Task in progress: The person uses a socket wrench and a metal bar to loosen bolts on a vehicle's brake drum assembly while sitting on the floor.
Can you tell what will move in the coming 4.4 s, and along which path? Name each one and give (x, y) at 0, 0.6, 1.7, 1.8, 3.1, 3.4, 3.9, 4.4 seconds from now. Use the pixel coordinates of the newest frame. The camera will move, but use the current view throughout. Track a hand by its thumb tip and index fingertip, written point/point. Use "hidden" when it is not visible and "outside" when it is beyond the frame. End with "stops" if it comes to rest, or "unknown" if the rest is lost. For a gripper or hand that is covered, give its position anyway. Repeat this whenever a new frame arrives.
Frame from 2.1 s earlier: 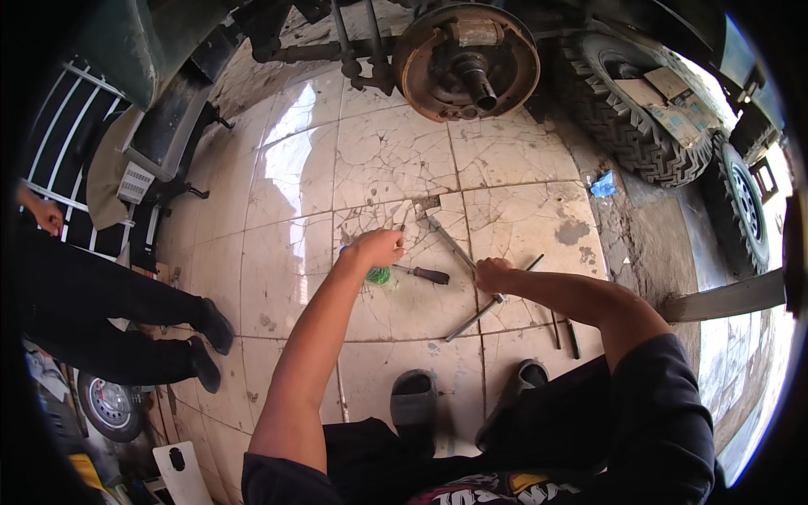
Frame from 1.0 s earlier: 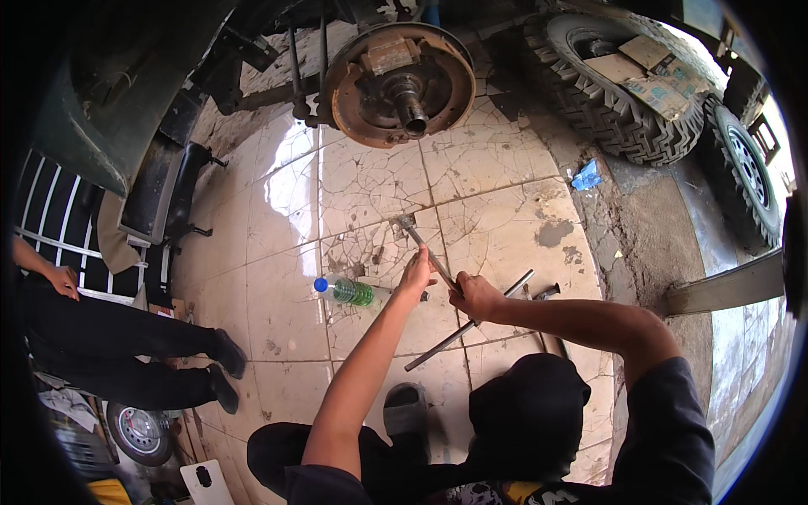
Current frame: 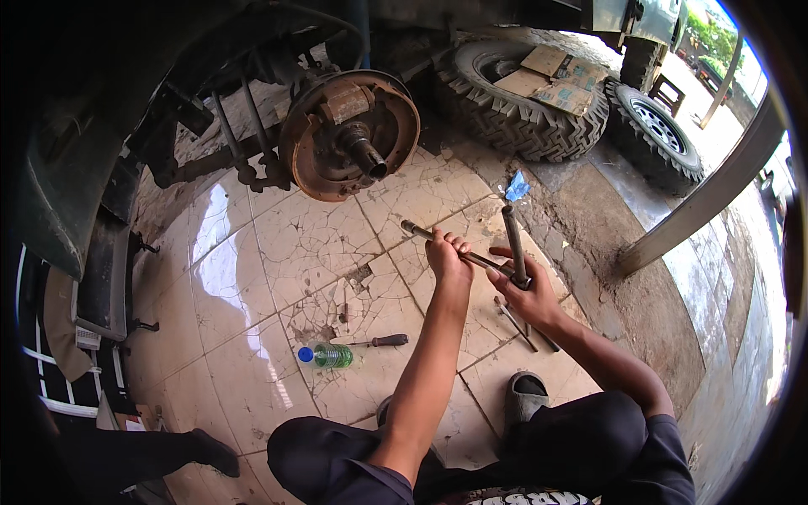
metal T-handle socket wrench with sliding bar: (486, 264) (511, 239) (459, 208) (457, 206) (452, 210) stops
left hand: (435, 226)/(440, 234) (466, 203)/(469, 205) (440, 168)/(443, 184) (440, 170)/(441, 186) (434, 172)/(436, 185) (454, 180)/(428, 193) (455, 276)/(431, 276) (459, 267)/(428, 272)
right hand: (494, 275)/(497, 254) (525, 241)/(523, 240) (480, 209)/(474, 213) (480, 210)/(475, 214) (472, 210)/(470, 217) (472, 214)/(473, 222) (470, 215)/(471, 224) (469, 214)/(466, 218)

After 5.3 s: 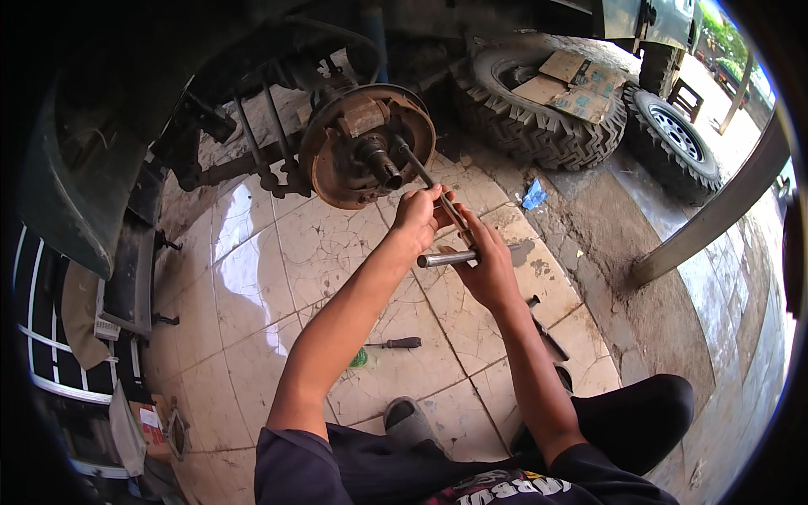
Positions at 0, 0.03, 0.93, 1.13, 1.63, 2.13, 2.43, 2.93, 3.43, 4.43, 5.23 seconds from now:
left hand: (437, 185)/(446, 190) (438, 185)/(447, 190) (434, 179)/(446, 185) (430, 176)/(443, 181) (430, 172)/(444, 177) (431, 171)/(445, 177) (430, 172)/(444, 182) (426, 168)/(443, 178) (418, 166)/(437, 177) (430, 171)/(436, 183) (439, 180)/(444, 182)
right hand: (455, 248)/(465, 213) (454, 249)/(466, 215) (466, 258)/(481, 224) (468, 259)/(482, 226) (491, 245)/(496, 244) (493, 248)/(504, 256) (502, 233)/(519, 240) (518, 194)/(506, 170) (499, 226)/(507, 181) (468, 263)/(450, 240) (466, 248)/(500, 219)

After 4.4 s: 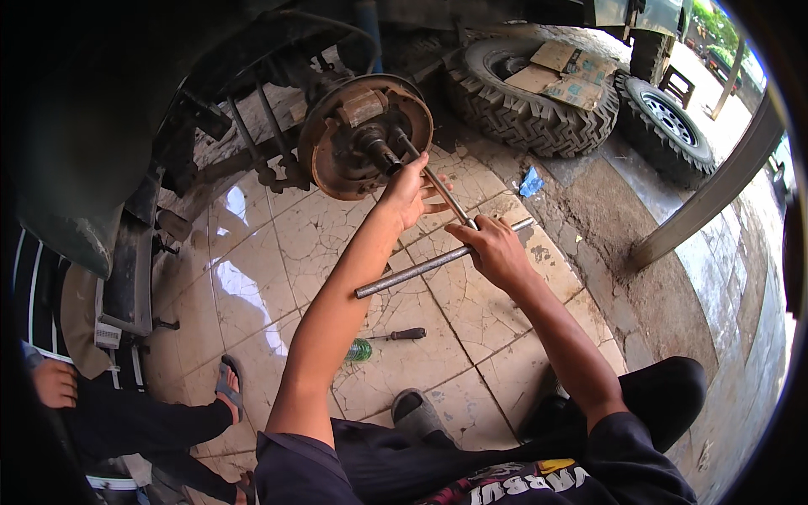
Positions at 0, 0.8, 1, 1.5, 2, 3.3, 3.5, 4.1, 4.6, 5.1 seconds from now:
right hand: (469, 247)/(450, 224) (467, 231)/(499, 202) (484, 236)/(519, 208) (482, 204)/(470, 208) (464, 226)/(481, 196) (513, 189)/(533, 169) (470, 208)/(477, 167) (496, 237)/(476, 239) (468, 210)/(464, 201) (457, 242)/(455, 202)

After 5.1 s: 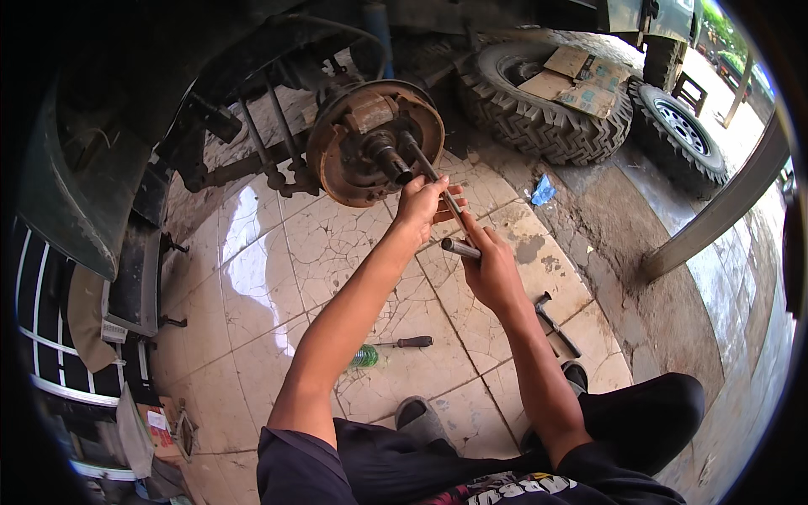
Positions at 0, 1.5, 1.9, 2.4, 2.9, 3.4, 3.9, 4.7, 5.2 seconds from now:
metal T-handle socket wrench with sliding bar: (462, 221) (473, 219) (473, 213) (485, 222) (481, 223) (478, 225) (475, 225) (482, 222) (473, 214)
left hand: (445, 176)/(446, 179) (446, 180)/(455, 187) (456, 186)/(463, 193) (457, 187)/(464, 197) (452, 193)/(457, 195) (446, 191)/(452, 196) (447, 193)/(453, 198) (449, 188)/(455, 194) (454, 180)/(459, 191)
right hand: (467, 253)/(466, 212) (483, 215)/(464, 216) (482, 236)/(481, 212) (497, 225)/(484, 227) (496, 222)/(480, 217) (494, 222)/(470, 216) (492, 226)/(468, 220) (494, 218)/(472, 212) (485, 243)/(477, 203)

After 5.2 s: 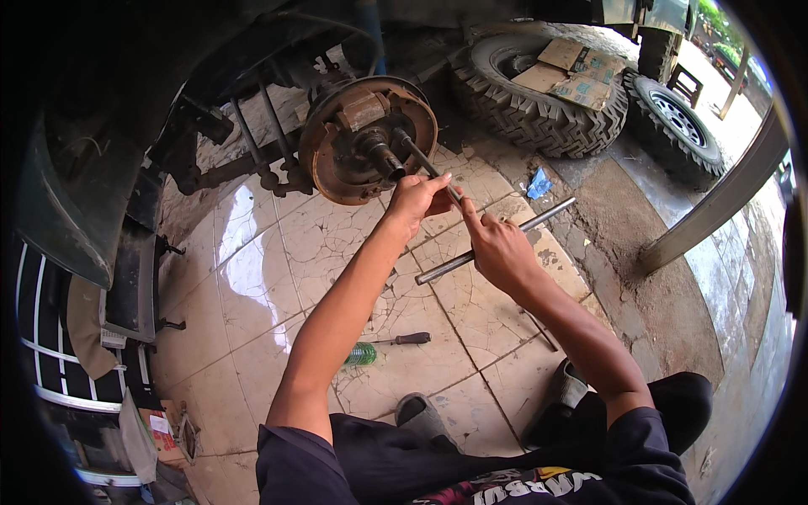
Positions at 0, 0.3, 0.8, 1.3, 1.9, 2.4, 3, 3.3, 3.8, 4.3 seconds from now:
metal T-handle socket wrench with sliding bar: (468, 210) (472, 223) (477, 217) (466, 212) (470, 225) (475, 220) stops
left hand: (449, 176)/(454, 187) (455, 183)/(463, 199) (447, 176)/(453, 188) (447, 179)/(454, 189) (447, 185)/(453, 199) (446, 181)/(450, 194) (457, 184)/(463, 199) (451, 182)/(454, 198) (446, 176)/(449, 192) (459, 186)/(467, 204)
right hand: (482, 238)/(473, 199) (473, 244)/(476, 217) (487, 219)/(477, 217) (475, 238)/(470, 203) (467, 240)/(465, 219) (489, 222)/(476, 217) (481, 240)/(483, 208) (481, 234)/(469, 219) (483, 220)/(466, 210) (484, 246)/(484, 214)

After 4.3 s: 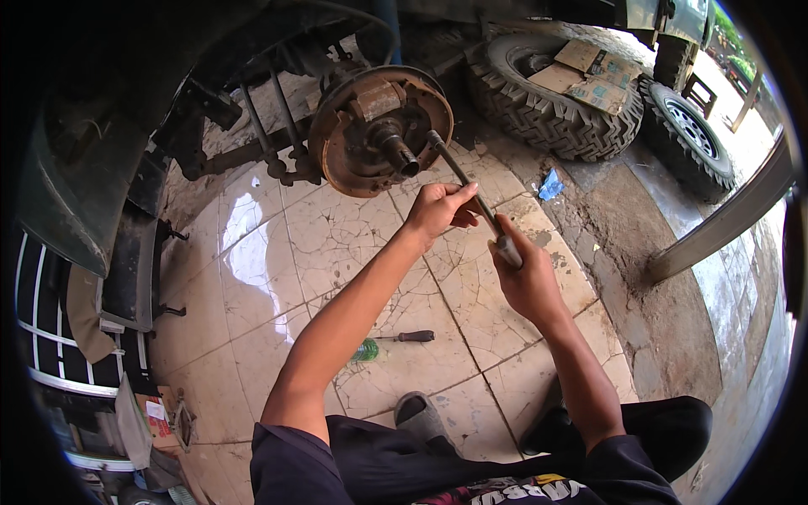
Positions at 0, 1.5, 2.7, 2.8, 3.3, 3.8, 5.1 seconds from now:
metal T-handle socket wrench with sliding bar: (492, 221) (488, 207) (488, 206) (475, 209) (495, 217) (493, 215) (474, 210)
left hand: (474, 182)/(480, 201) (462, 167)/(468, 184) (460, 174)/(464, 188) (461, 173)/(465, 191) (469, 174)/(474, 195) (466, 179)/(467, 193) (455, 166)/(467, 185)
right hand: (497, 246)/(498, 213) (485, 226)/(483, 197) (496, 219)/(484, 203) (488, 233)/(483, 201) (503, 232)/(493, 214) (508, 222)/(502, 219) (485, 244)/(481, 202)

